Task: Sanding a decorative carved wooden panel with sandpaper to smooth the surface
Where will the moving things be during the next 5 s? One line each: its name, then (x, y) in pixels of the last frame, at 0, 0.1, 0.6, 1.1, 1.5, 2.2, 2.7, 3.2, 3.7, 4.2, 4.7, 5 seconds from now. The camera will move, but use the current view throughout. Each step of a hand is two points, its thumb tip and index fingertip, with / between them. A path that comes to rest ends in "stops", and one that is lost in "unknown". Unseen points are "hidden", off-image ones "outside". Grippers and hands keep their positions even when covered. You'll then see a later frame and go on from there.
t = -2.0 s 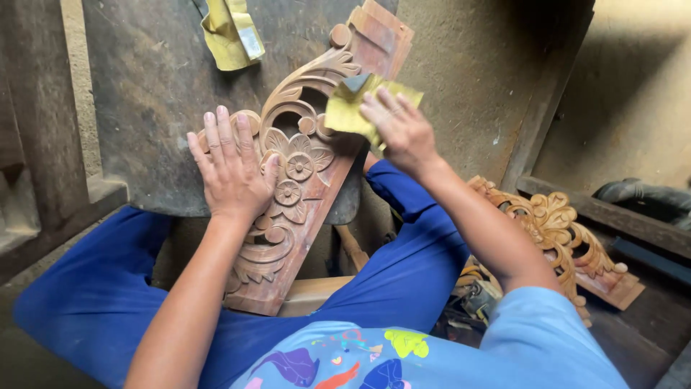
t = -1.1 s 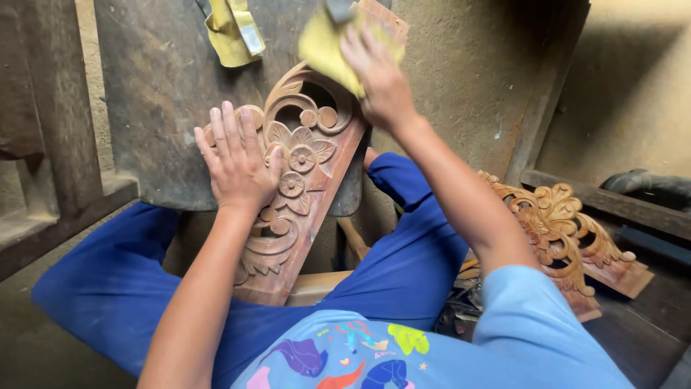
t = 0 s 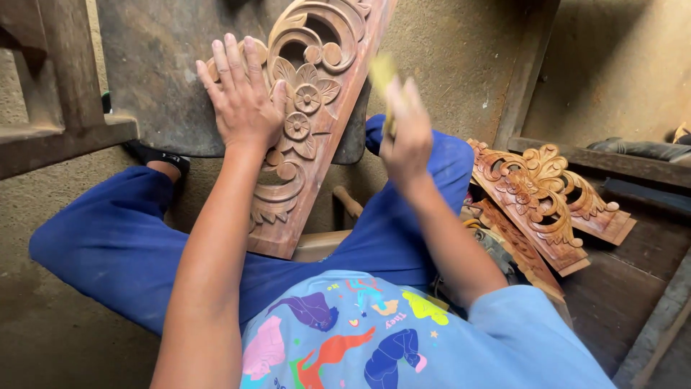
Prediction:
pale dusty carved wooden panel: (302, 113) (303, 115) (298, 116) (298, 120) (298, 119) (299, 121) (301, 115) (290, 122) (295, 114) (293, 130) (293, 135) (301, 113)
yellow and gray sandpaper sheet: (384, 84) (364, 35) (336, 68) (364, 77) (382, 55) (339, 146) (301, 233) (310, 157) (282, 184) (276, 224) (287, 254) (350, 158)
left hand: (284, 84)/(248, 42) (284, 85)/(247, 42) (283, 85)/(247, 42) (283, 84)/(246, 41) (285, 88)/(247, 45) (285, 89)/(246, 46) (287, 86)/(251, 48) (293, 224)/(273, 193) (251, 215)/(244, 197) (222, 217)/(245, 206) (223, 222)/(249, 212) (247, 202)/(255, 200)
right hand: (391, 129)/(386, 95) (379, 89)/(365, 57) (345, 94)/(327, 78) (372, 93)/(357, 86) (385, 89)/(368, 76) (328, 159)/(318, 140) (303, 247)/(296, 242) (312, 181)/(297, 161) (306, 205)/(283, 199) (305, 232)/(278, 224) (307, 264)/(285, 258) (358, 187)/(344, 175)

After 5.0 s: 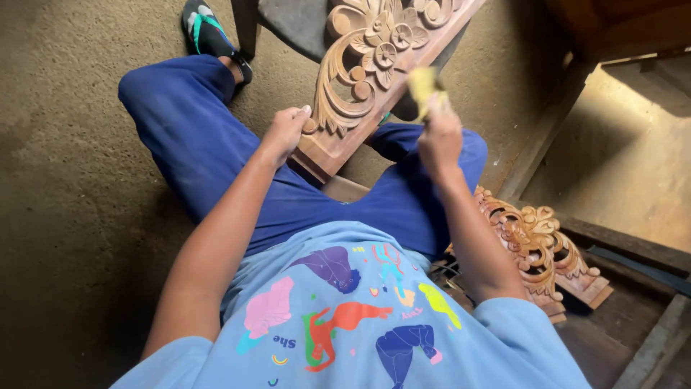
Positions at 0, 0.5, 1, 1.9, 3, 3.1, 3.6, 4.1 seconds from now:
pale dusty carved wooden panel: (391, 48) (396, 31) (400, 30) (447, 61) (592, 146) (590, 147) (565, 159) (544, 154)
yellow and gray sandpaper sheet: (425, 89) (378, 91) (435, 92) outside stops
left hand: (307, 109)/(311, 116) (333, 97)/(323, 68) (395, 52)/(383, 1) (366, 141)/(374, 115) (502, 210)/(513, 201) (491, 220)/(511, 206) (482, 241)/(491, 217) (468, 231)/(478, 209)
right hand: (421, 119)/(415, 100) (397, 114)/(389, 96) (461, 87)/(460, 83) (438, 113)/(443, 102) (554, 180)/(567, 173) (553, 190)/(560, 180) (536, 198)/(537, 186) (507, 185)/(515, 177)

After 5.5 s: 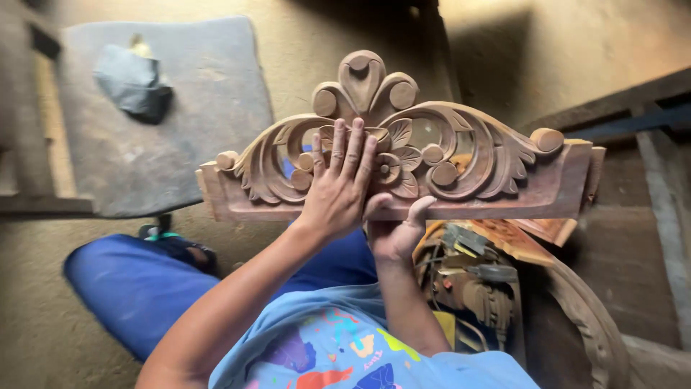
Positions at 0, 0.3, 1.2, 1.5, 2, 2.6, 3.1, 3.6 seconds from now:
pale dusty carved wooden panel: (373, 162) (409, 159) (411, 168) (557, 153) outside (458, 156) (272, 147) (309, 46)
left hand: (391, 194)/(369, 134) (428, 203)/(426, 148) (423, 231)/(434, 191) (354, 255)/(362, 225) (315, 221)/(317, 208) (365, 228)/(352, 182) (222, 173)/(230, 165) (253, 31)/(264, 35)
right hand: (431, 186)/(413, 166) (470, 199)/(444, 177) (485, 182)/(459, 163) (629, 212)/(614, 179) outside (525, 196)/(499, 169) (464, 156)/(446, 131) (358, 54)/(363, 47)

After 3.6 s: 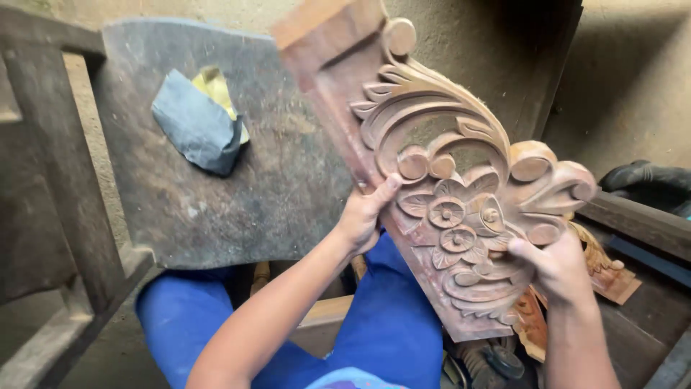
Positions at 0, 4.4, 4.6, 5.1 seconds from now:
glossy orange carved wooden panel: hidden hidden (626, 319) (339, 210)
left hand: (397, 180)/(401, 162) (323, 352)/(326, 345) (415, 383)/(416, 362) (313, 304)/(307, 292)

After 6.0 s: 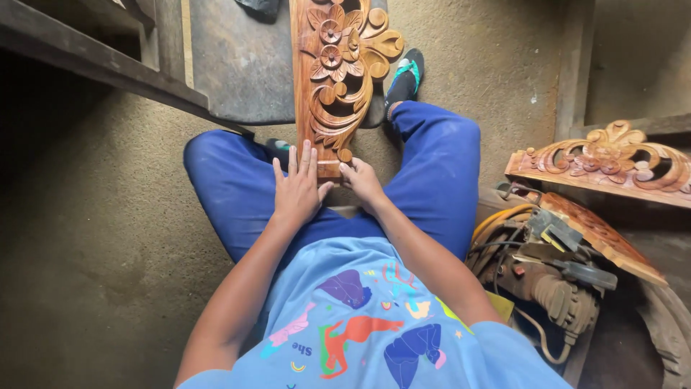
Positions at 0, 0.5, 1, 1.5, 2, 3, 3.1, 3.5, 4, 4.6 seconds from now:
glossy orange carved wooden panel: (337, 49) (342, 51) (342, 51) (342, 51) (340, 48) (339, 58) (336, 80) (338, 89) stops
yellow and gray sandpaper sheet: (259, 9) (271, 2) (231, 26) (308, 152) (308, 177) (311, 182) (312, 154) (317, 183) (322, 176) (350, 177)
left hand: (332, 185)/(314, 152) outside (240, 20)/(228, 20) (309, 144)/(294, 130) (309, 159)/(291, 150) (302, 158)/(288, 165) (301, 143)/(288, 147) (307, 166)/(288, 167) (324, 161)/(303, 159) (343, 165)/(330, 162)
right hand: (338, 166)/(338, 165) (351, 169)/(355, 156) (365, 149)/(367, 151) (360, 154)/(360, 149) (354, 54)/(361, 44) (346, 46)/(357, 37) (347, 49)/(361, 44) (353, 57)/(368, 48) (353, 56)/(365, 53) (351, 59)/(365, 61)

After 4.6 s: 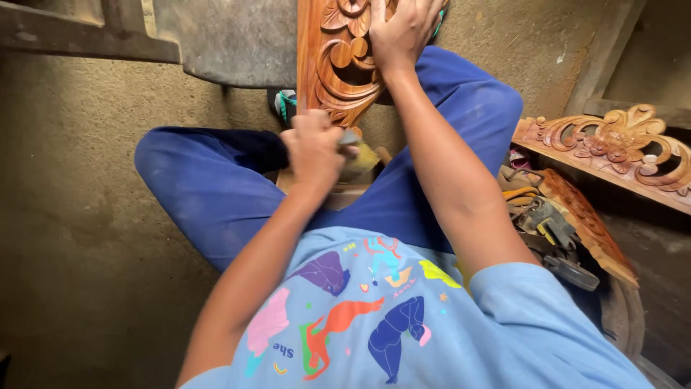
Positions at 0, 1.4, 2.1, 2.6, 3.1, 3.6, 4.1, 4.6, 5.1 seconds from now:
glossy orange carved wooden panel: (348, 27) hidden outside outside outside outside outside outside outside
yellow and gray sandpaper sheet: (356, 158) (270, 157) (319, 10) (326, 20) (319, 92) (320, 68) outside (311, 19) (349, 14)
left hand: (353, 150)/(337, 144) (276, 148)/(252, 150) (312, 4)/(294, 10) (309, 4)/(293, 5) (308, 67)/(288, 62) (309, 42)/(283, 39) outside (293, 18)/(290, 4) outside

